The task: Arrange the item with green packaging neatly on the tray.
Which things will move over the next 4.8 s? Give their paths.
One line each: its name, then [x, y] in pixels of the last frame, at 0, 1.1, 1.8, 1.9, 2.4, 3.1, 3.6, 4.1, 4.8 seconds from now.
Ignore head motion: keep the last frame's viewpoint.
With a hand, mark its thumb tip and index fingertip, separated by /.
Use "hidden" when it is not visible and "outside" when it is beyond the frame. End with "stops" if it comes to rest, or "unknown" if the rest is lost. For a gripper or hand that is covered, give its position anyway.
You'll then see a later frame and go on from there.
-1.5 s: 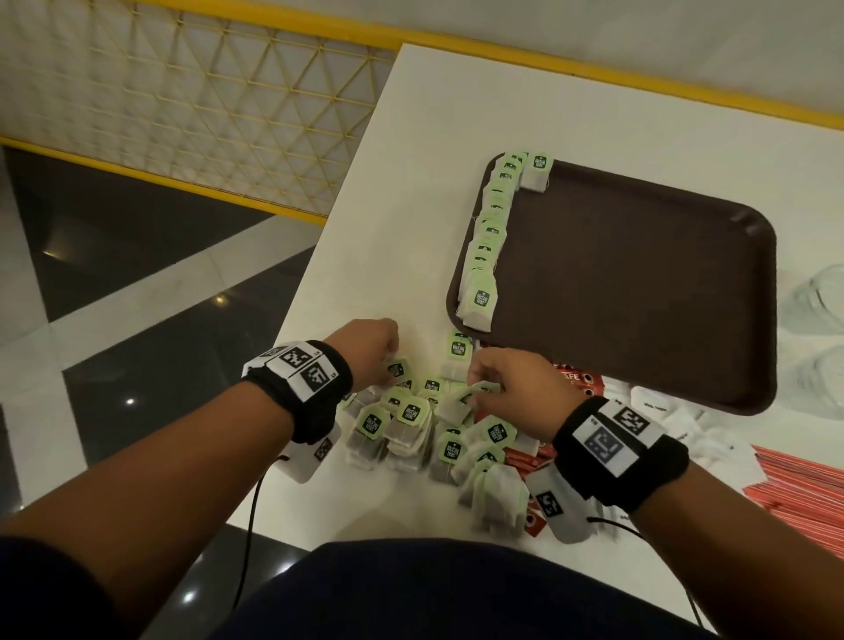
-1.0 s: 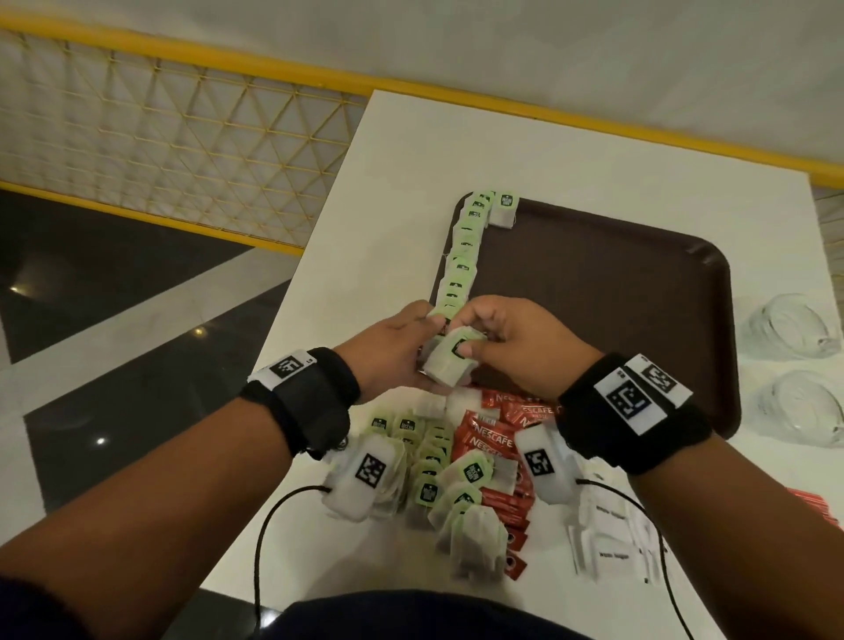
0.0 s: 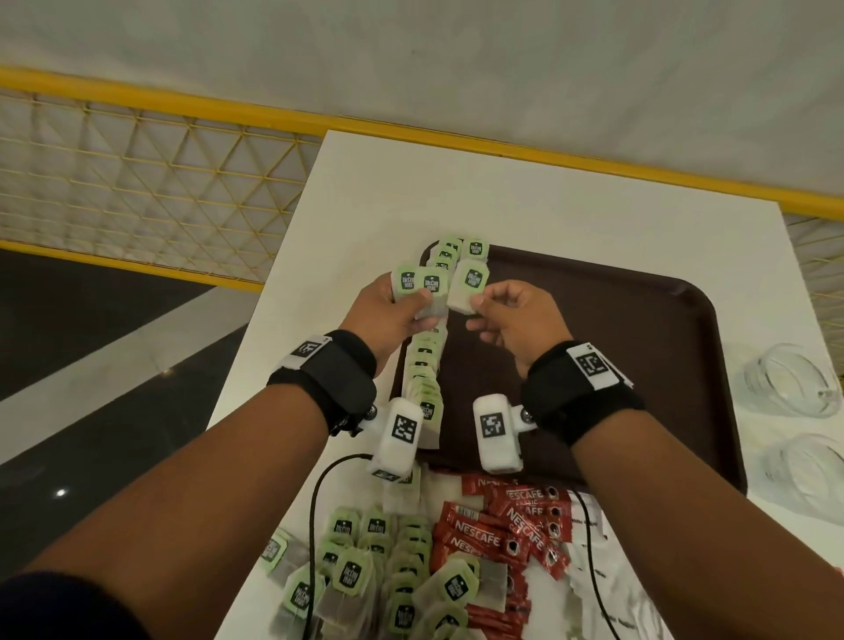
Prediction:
green-tagged tea bag: [467, 285] [473, 258] [473, 258] [473, 258] [473, 258] [473, 258] hidden hidden hidden
green-tagged tea bag: [431, 289] [446, 281] [466, 278] [465, 278] hidden hidden hidden hidden hidden
green-tagged tea bag: [406, 282] [413, 279] [415, 284] [418, 284] [467, 283] stops
bunch of green-tagged tea bags: hidden hidden hidden hidden hidden [396, 566] [396, 566] [352, 588] [354, 550]
left hand: [427, 293]/[433, 283] [441, 284]/[441, 279] [418, 286]/[425, 279] [422, 284]/[416, 271] [423, 279]/[416, 276] [376, 384]/[377, 386] [358, 585]/[366, 526] [357, 603]/[353, 552] [373, 531]/[370, 510]
right hand: [474, 298]/[477, 298] [447, 288]/[453, 291] [478, 268]/[487, 279] [468, 267]/[472, 283] [477, 299]/[478, 299] [461, 384]/[475, 387] [394, 599]/[416, 528] [397, 601]/[399, 558] [431, 557]/[430, 534]

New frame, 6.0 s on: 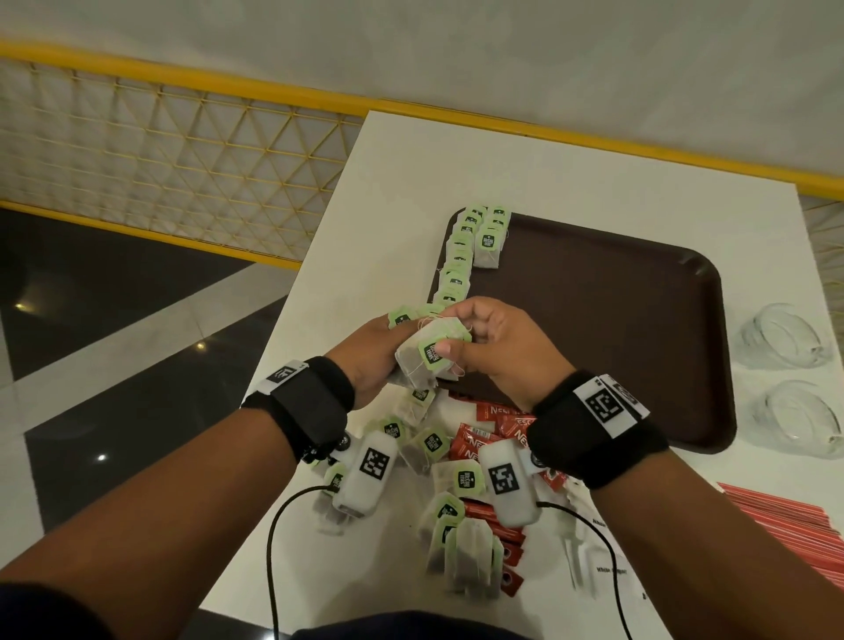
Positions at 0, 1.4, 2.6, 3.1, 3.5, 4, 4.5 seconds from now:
bunch of green-tagged tea bags: [427, 348] [417, 267] [419, 253] stops
green-tagged tea bag: hidden [483, 260] [482, 237] hidden hidden hidden hidden
green-tagged tea bag: hidden hidden [436, 259] [471, 256] [485, 264] hidden hidden
green-tagged tea bag: hidden hidden hidden [442, 256] [440, 261] [446, 263] [490, 277]
left hand: [433, 318]/[450, 329] [430, 259]/[439, 257] [433, 246]/[440, 248] [434, 256]/[435, 241] [431, 262]/[432, 244] [436, 263]/[438, 248] [428, 264]/[430, 249]
right hand: [438, 346]/[439, 324] [490, 269]/[492, 266] [437, 263]/[448, 266] [473, 263]/[483, 262] [490, 264]/[497, 268] [447, 267]/[455, 270] [496, 277]/[499, 276]

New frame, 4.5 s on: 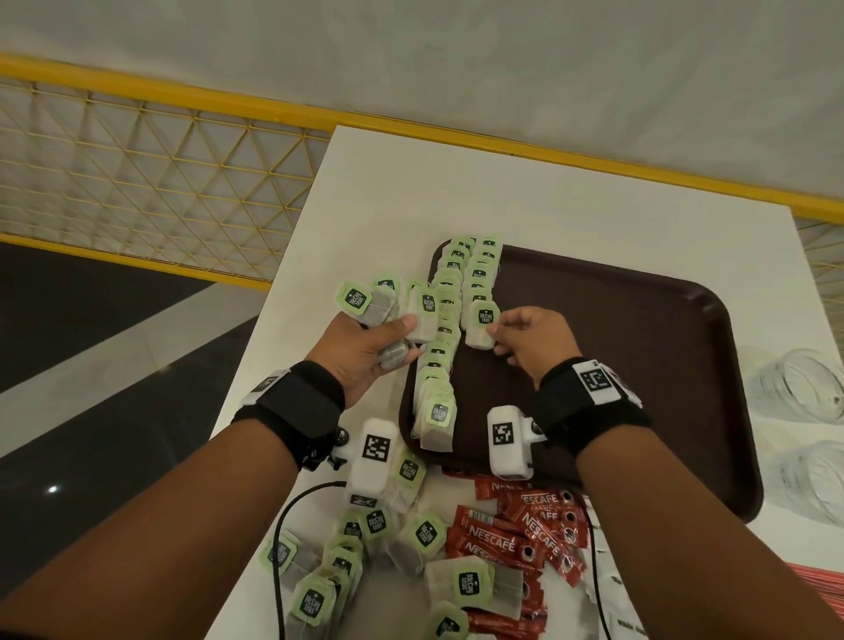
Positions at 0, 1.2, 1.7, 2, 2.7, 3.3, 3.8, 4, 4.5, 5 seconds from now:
bunch of green-tagged tea bags: [394, 311] [392, 319] [401, 327] [409, 334] [392, 344] [412, 352] [401, 349] [402, 349] [414, 356] [443, 358]
green-tagged tea bag: [423, 311] [479, 327] [474, 331] [474, 331] hidden hidden hidden hidden hidden hidden
green-tagged tea bag: hidden [418, 310] [431, 319] [449, 330] [475, 336] [475, 336] [475, 336] hidden hidden hidden
green-tagged tea bag: hidden hidden hidden hidden hidden hidden [459, 363] [473, 353] [471, 353] hidden
left hand: [413, 319]/[413, 297] [416, 325]/[416, 311] [426, 336]/[431, 319] [439, 339]/[444, 329] [401, 327]/[416, 333] [437, 348]/[441, 353] [417, 329]/[432, 334] [414, 327]/[427, 326] [438, 346]/[441, 347] [475, 372]/[461, 359]
right hand: [489, 325]/[492, 323] [479, 332]/[493, 332] [463, 318]/[461, 328] [452, 339]/[461, 342] [481, 339]/[491, 340] [438, 361]/[443, 354] [476, 375]/[479, 372] [490, 364]/[491, 361] [485, 352]/[493, 360] [462, 343]/[465, 344]

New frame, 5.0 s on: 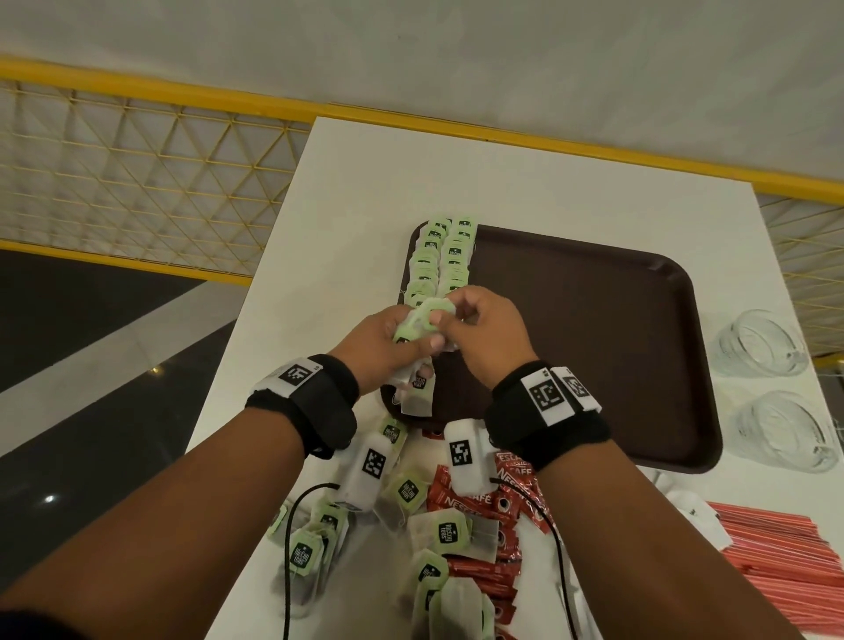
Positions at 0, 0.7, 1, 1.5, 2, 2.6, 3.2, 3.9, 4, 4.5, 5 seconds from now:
bunch of green-tagged tea bags: [419, 327] [386, 332] [384, 340] [396, 336] [388, 340] [382, 347] [393, 349] [405, 353] [410, 358] [413, 374] [390, 364]
green-tagged tea bag: [430, 315] [448, 336] [448, 338] hidden hidden hidden hidden hidden hidden hidden hidden
green-tagged tea bag: hidden hidden hidden [407, 349] [430, 343] [447, 351] hidden hidden hidden hidden hidden
green-tagged tea bag: hidden hidden hidden hidden hidden hidden [445, 353] [445, 363] [445, 371] hidden hidden
left hand: [449, 338]/[437, 329] [399, 311]/[404, 318] [389, 326]/[403, 320] [412, 334]/[409, 324] [410, 328]/[412, 330] [388, 343]/[394, 334] [394, 355]/[406, 339] [402, 359]/[412, 342] [413, 363]/[425, 344] [419, 375]/[423, 358] [391, 369]/[393, 353]
right hand: [436, 312]/[440, 314] [447, 336]/[461, 331] [446, 328]/[475, 332] [418, 343]/[423, 345] [438, 351]/[439, 350] [452, 344]/[469, 349] [457, 356]/[458, 357] [448, 337]/[459, 352] [430, 339]/[435, 355] [459, 352]/[452, 350] [452, 363]/[460, 364]

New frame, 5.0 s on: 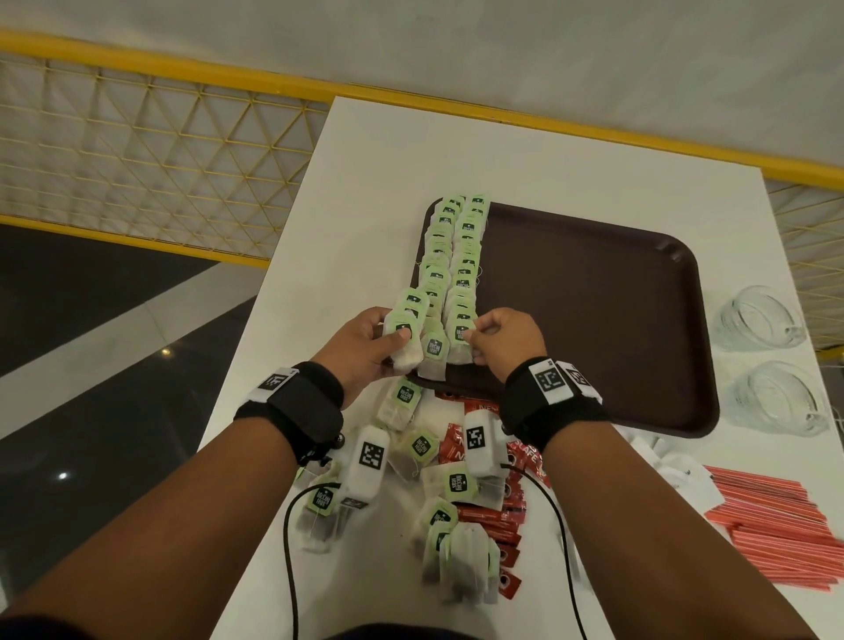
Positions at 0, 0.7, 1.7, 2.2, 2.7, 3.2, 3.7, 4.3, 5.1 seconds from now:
bunch of green-tagged tea bags: [406, 329] [429, 345] [416, 341] [421, 341] [410, 342] [419, 343] [432, 348] hidden hidden
green-tagged tea bag: [414, 303] [446, 317] [459, 342] [459, 351] hidden hidden hidden hidden hidden
green-tagged tea bag: hidden hidden hidden [437, 328] [462, 350] [458, 361] hidden hidden hidden
green-tagged tea bag: hidden hidden hidden hidden hidden hidden [439, 352] [460, 356] [462, 359]
left hand: [408, 332]/[409, 319] [434, 344]/[440, 331] [418, 337]/[416, 330] [422, 337]/[425, 329] [415, 336]/[417, 329] [423, 339]/[420, 332] [440, 351]/[436, 337] [420, 337]/[425, 337] [425, 338]/[409, 341]
right hand: [464, 330]/[472, 332] [453, 315]/[451, 322] [470, 328]/[475, 332] [452, 317]/[452, 323] [472, 336]/[473, 340] [453, 336]/[459, 343] [443, 358]/[453, 356] [467, 366]/[476, 362] [476, 370]/[489, 371]

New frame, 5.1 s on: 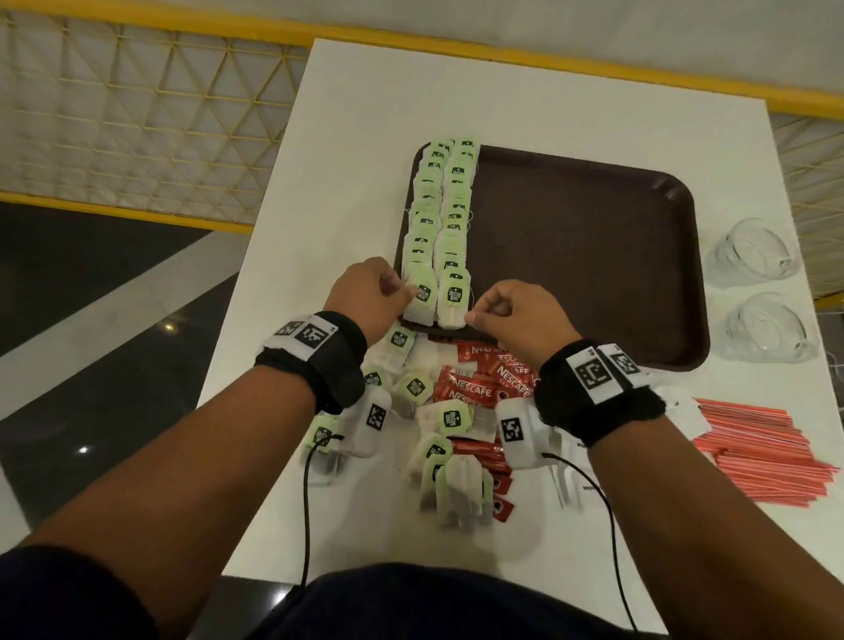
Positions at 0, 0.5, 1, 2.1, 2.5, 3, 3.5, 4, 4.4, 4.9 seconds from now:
small stack of green-tagged tea bags: hidden [343, 424] [340, 428] [431, 269] [453, 209] [437, 167] [435, 171] [447, 160] [441, 157] [448, 161]
green-tagged tea bag: hidden hidden hidden hidden hidden hidden hidden [478, 145] [491, 172] [488, 160]
left hand: [414, 285]/[398, 289] [345, 405]/[341, 380] [336, 450]/[336, 408] [447, 255]/[460, 251] [472, 206]/[475, 204] [449, 158]/[456, 160] [438, 168]/[449, 164] [453, 155]/[462, 153] [439, 154]/[444, 147] [448, 157]/[457, 153]
right hand: [466, 313]/[478, 315] [437, 462]/[436, 443] [371, 411]/[371, 398] [434, 284]/[436, 281] [472, 216]/[482, 218] [499, 169]/[498, 172] [494, 163]/[502, 172] [485, 147]/[488, 149] [499, 170]/[503, 172] [484, 143]/[487, 165]

